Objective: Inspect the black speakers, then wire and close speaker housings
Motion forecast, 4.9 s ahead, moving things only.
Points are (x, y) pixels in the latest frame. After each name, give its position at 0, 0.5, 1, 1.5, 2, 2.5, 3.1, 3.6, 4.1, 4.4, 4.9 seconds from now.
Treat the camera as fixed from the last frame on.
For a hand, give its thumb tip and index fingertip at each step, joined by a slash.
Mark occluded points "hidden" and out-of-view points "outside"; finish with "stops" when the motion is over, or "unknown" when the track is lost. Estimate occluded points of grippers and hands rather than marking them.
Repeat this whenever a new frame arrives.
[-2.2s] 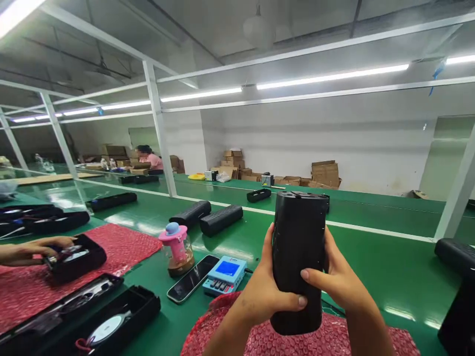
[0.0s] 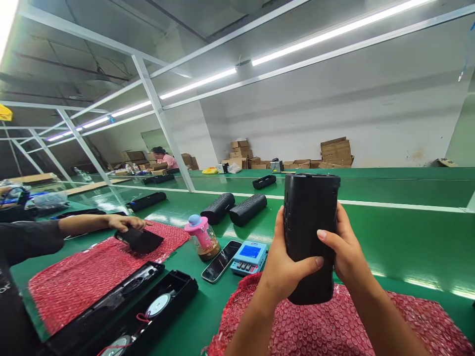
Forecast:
black speaker: (310, 238) (312, 239) (308, 239) (304, 240) (309, 242) (303, 245) (306, 249) (306, 250) stops
left hand: (323, 258)/(285, 209) (326, 257)/(286, 211) (313, 259)/(295, 209) (307, 261)/(281, 207) (319, 266)/(286, 210) (312, 257)/(279, 213) (314, 268)/(278, 213) (314, 272)/(276, 214) (314, 279)/(275, 214) stops
right hand: (316, 231)/(324, 198) (316, 224)/(323, 198) (312, 252)/(330, 196) (304, 265)/(329, 196) (308, 248)/(325, 196) (306, 252)/(319, 200) (309, 261)/(324, 201) (308, 264)/(326, 201) (308, 268)/(328, 203) (308, 264)/(327, 203) (305, 263)/(324, 203)

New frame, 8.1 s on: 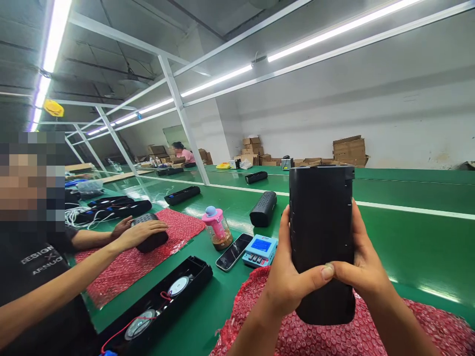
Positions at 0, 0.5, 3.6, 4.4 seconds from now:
black speaker: (322, 244) (320, 239) (408, 232) (408, 232)
black speaker: hidden hidden (318, 193) (328, 225)
left hand: (332, 269)/(293, 207) (341, 269)/(290, 211) (325, 205)/(305, 188) (337, 246)/(302, 199)
right hand: (324, 258)/(347, 198) (328, 255)/(352, 197) (352, 220)/(344, 219) (333, 217)/(339, 192)

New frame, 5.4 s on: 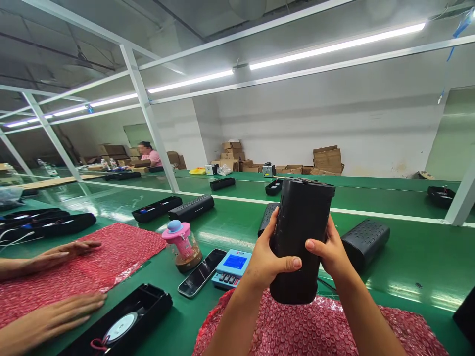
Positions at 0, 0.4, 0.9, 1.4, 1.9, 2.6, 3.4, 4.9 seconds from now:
black speaker: (301, 241) (299, 246) (304, 243) (302, 247) (309, 253) (308, 252) stops
left hand: (302, 261)/(280, 209) (302, 260)/(278, 212) (309, 267)/(279, 211) (310, 265)/(282, 213) (316, 275)/(286, 217) (314, 274)/(287, 216) (313, 273)/(285, 217) (311, 273)/(282, 215)
right hand: (304, 241)/(314, 203) (303, 238)/(318, 204) (306, 244)/(322, 203) (302, 256)/(322, 205) (322, 224)/(326, 206) (319, 225)/(326, 207) (319, 224)/(326, 206) (307, 239)/(324, 206)

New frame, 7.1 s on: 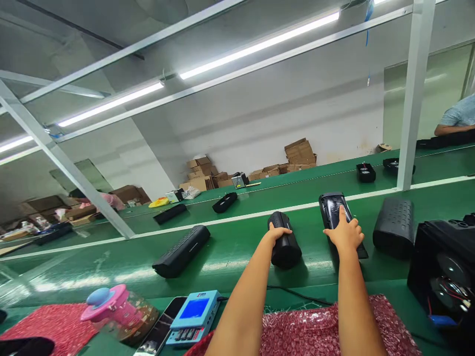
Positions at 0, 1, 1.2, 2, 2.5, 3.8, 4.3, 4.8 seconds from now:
black speaker: (341, 225) (299, 281) stops
black speaker: (284, 239) (248, 268) (250, 238) (252, 249) (254, 249) (259, 252) (261, 251) (257, 255)
left hand: (284, 225)/(279, 226) (251, 284)/(225, 229) (261, 267)/(228, 236) (250, 275)/(245, 231) (258, 275)/(245, 231) (259, 272)/(240, 236) (261, 279)/(245, 232) unknown
right hand: (326, 229)/(343, 208) (246, 251)/(268, 209) unknown

